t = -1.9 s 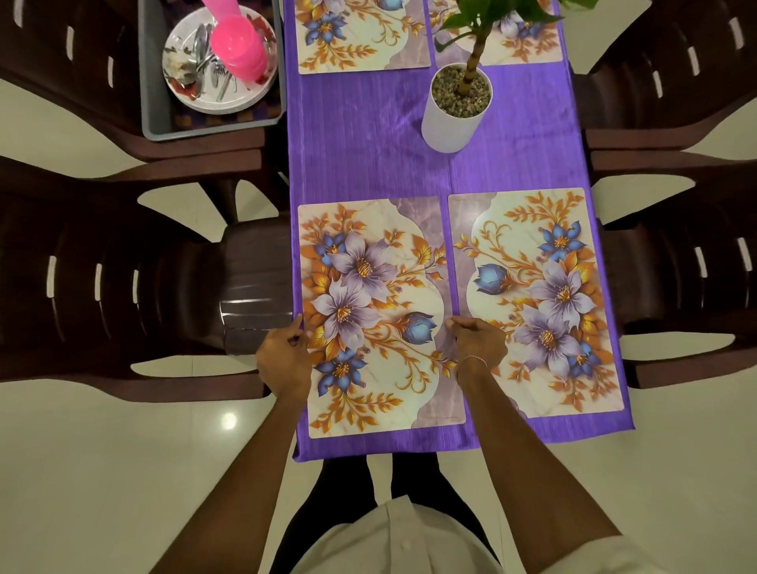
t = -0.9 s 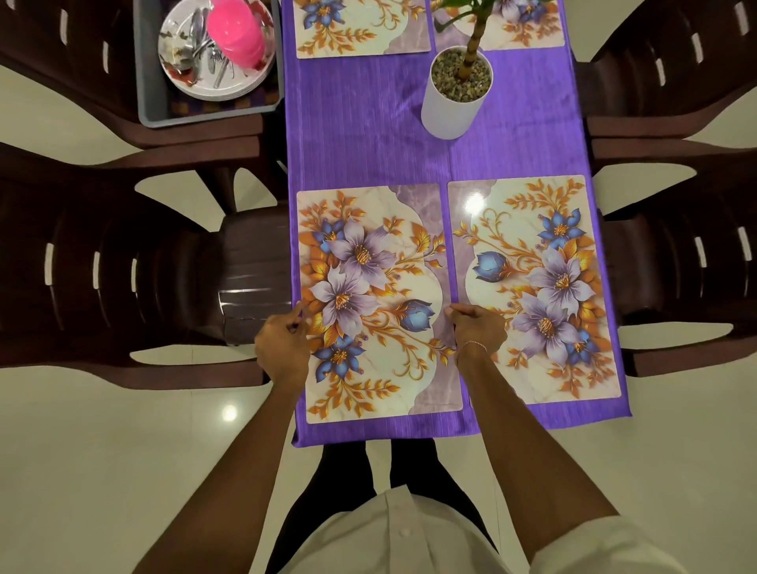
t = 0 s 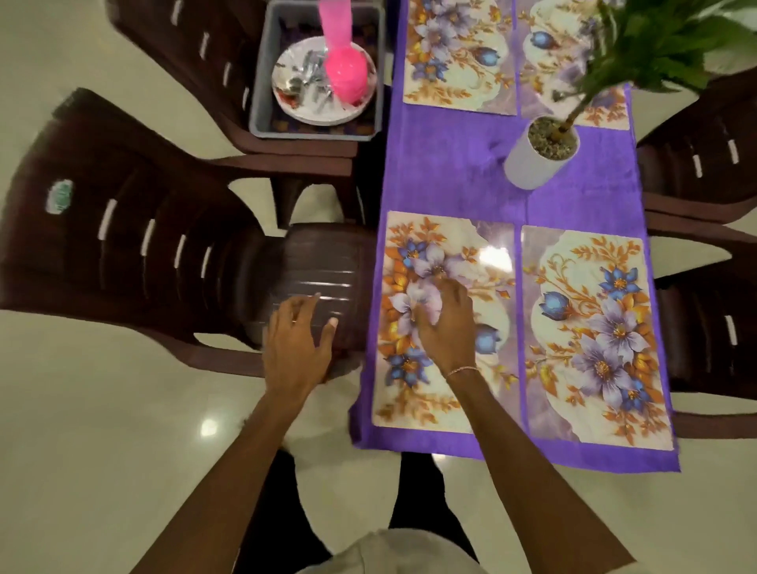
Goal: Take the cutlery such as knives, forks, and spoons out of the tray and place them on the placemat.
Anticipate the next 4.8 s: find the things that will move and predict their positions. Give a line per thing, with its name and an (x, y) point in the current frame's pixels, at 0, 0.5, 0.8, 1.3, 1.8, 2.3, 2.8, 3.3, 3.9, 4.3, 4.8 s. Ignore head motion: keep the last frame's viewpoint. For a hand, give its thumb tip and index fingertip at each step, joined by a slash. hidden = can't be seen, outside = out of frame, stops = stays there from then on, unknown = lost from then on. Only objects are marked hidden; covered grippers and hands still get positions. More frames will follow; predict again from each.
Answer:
left hand: (332, 319)/(315, 296) outside outside (37, 47)/(53, 8) outside outside outside outside outside outside (336, 22)/(352, 40)
right hand: (418, 303)/(435, 282) (96, 240)/(145, 203) (50, 174)/(102, 140) (97, 91)/(154, 84) outside/(176, 1) outside outside/(281, 13) outside outside outside/(317, 18) (337, 13)/(339, 42)

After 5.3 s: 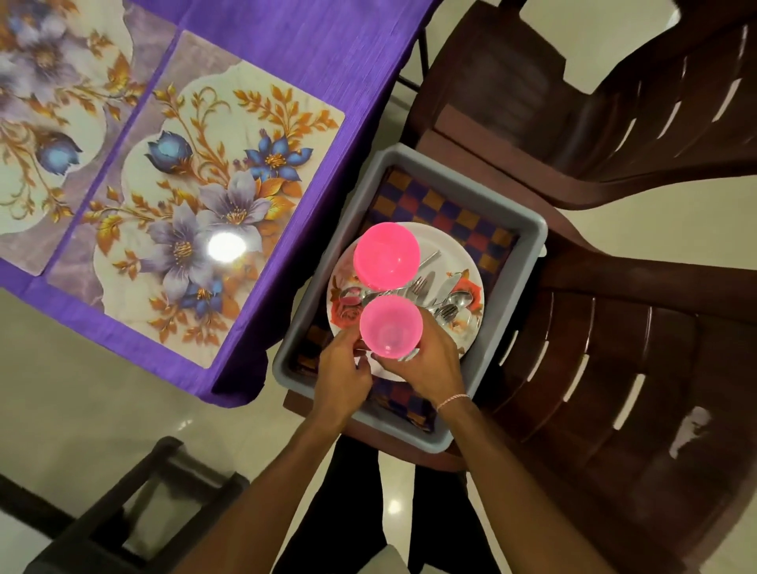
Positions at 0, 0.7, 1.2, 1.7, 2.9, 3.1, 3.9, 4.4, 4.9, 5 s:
stack of light pink cups: (390, 327) (464, 230) (408, 182) stops
stack of bright pink bowls: (387, 256) (387, 256) (387, 256) (386, 258) (503, 235) stops
steel fork: hidden hidden hidden hidden (413, 269) (413, 269) (413, 269) (413, 269) (397, 267) (385, 265)
steel spoon: hidden hidden hidden hidden hidden hidden (422, 297) (414, 293) (450, 297) (451, 297)
left hand: (364, 357)/(369, 323) (430, 263)/(435, 225) (386, 197)/(396, 184) (376, 245)/(370, 233) (422, 245)/(423, 237) (376, 286)/(380, 272) (368, 286)/(378, 285) (380, 281)/(376, 284) (368, 284)/(375, 277) (362, 289)/(369, 280)
right hand: (373, 354)/(400, 306) (437, 262)/(478, 211) (398, 214)/(419, 168) (412, 246)/(415, 231) (512, 251)/(538, 233) (505, 270)/(515, 256) (435, 294)/(429, 287) (411, 304)/(413, 291) (443, 304)/(449, 297) (445, 306)/(450, 300)

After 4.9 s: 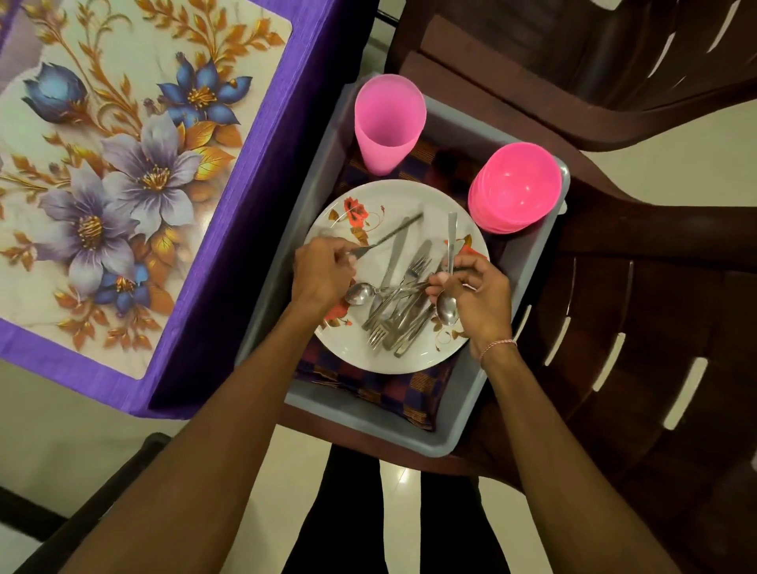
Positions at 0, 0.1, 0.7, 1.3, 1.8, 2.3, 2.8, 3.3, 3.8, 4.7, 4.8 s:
steel fork: (384, 237) (369, 236) (325, 258) (326, 265) (322, 263) (259, 245) (76, 365) outside outside outside outside
steel spoon: (450, 270) (450, 270) (404, 218) (401, 211) (366, 217) (425, 177) (407, 415) (146, 353) (153, 302) (144, 307) (144, 306)
steel table knife: (390, 266) (390, 266) (390, 266) (383, 238) (381, 327) (356, 223) (196, 461) outside (14, 305) (27, 317) (29, 316)
left hand: (347, 259)/(356, 249) (340, 266)/(347, 255) (322, 307)/(330, 274) (310, 317)/(321, 281) (309, 308)/(316, 278) (270, 316)/(268, 311) (99, 426)/(128, 415) outside outside outside outside
right hand: (441, 279)/(448, 270) (444, 281)/(449, 274) (373, 249)/(399, 249) (378, 253)/(402, 244) (373, 245)/(384, 231) (384, 217)/(397, 208) (276, 464)/(289, 456) (95, 400)/(85, 404) (105, 331)/(110, 323) (97, 344)/(100, 340) (97, 343)/(105, 338)

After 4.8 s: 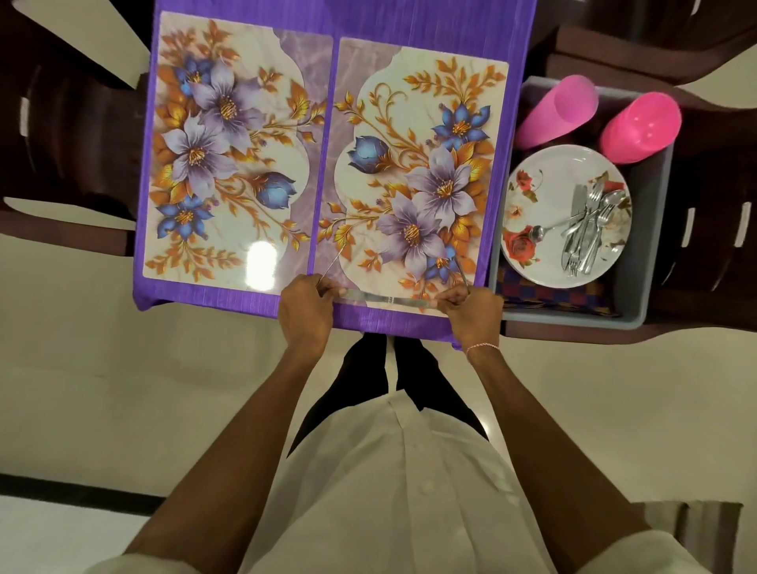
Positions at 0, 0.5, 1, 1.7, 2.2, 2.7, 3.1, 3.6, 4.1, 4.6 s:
steel fork: (331, 265) (329, 261) (368, 227) (415, 115) (414, 69) (418, 71) stops
steel spoon: (460, 271) (458, 271) (484, 217) (516, 85) (503, 49) (509, 54) (514, 51) (429, 104) (416, 96) (414, 95)
left hand: (333, 285)/(326, 283) (335, 283)/(325, 281) (371, 254)/(386, 237) (396, 114)/(393, 103) (369, 58)/(374, 58) (379, 53)/(375, 55) (363, 58)/(363, 66) (388, 89)/(384, 89) (371, 86)/(371, 78) (368, 83)/(367, 75)
right hand: (438, 303)/(440, 299) (437, 304)/(438, 301) (472, 224)/(464, 239) (457, 126)/(464, 122) (446, 55)/(465, 66) (448, 62)/(470, 74) (519, 51)/(488, 71) (445, 93)/(465, 89) (452, 83)/(461, 86) (455, 89)/(465, 92)

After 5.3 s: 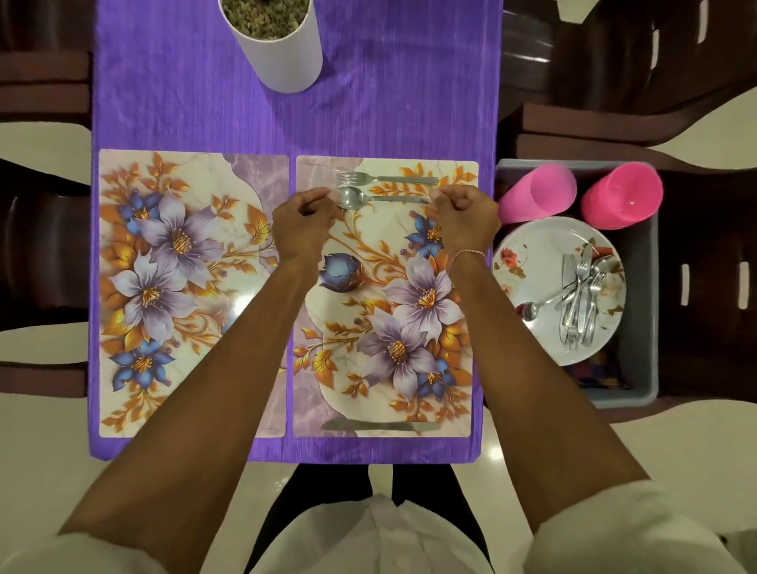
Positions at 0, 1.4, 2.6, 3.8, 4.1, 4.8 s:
steel spoon: (546, 302) (544, 291) (586, 300) (542, 305) (541, 306) (546, 317)
steel fork: hidden (586, 326) (608, 326) (547, 319) (546, 321) (550, 338)
steel table knife: hidden (619, 306) (619, 306) (563, 284) (541, 304) (542, 310)
left hand: (330, 198)/(327, 192) (525, 311)/(525, 304) (590, 334)/(580, 330) (550, 332)/(542, 333) (548, 333)/(540, 333) (553, 341)/(546, 343)
right hand: (439, 197)/(440, 195) (583, 303)/(591, 304) (610, 312)/(617, 294) (566, 308)/(565, 308) (555, 324)/(562, 319) (562, 338)/(560, 333)

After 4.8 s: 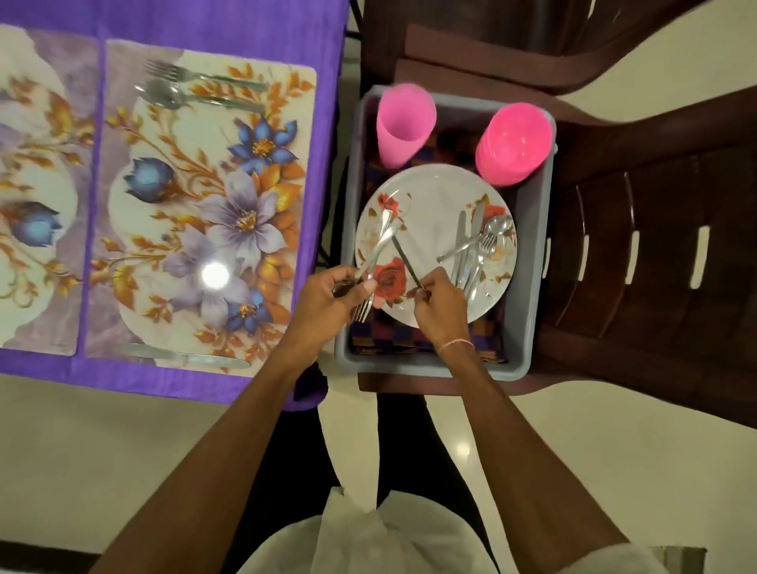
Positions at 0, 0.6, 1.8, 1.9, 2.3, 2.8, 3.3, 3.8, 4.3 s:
steel spoon: (373, 254) outside outside outside outside outside outside outside outside
steel fork: (373, 278) outside outside outside outside outside outside outside outside
steel table knife: (407, 263) outside outside outside outside outside outside (2, 64) (9, 52)
left hand: (373, 280)/(372, 284) outside outside outside outside outside outside outside outside
right hand: (424, 295)/(423, 289) (13, 350)/outside outside outside outside outside outside outside/(56, 59) (11, 45)/(64, 48)

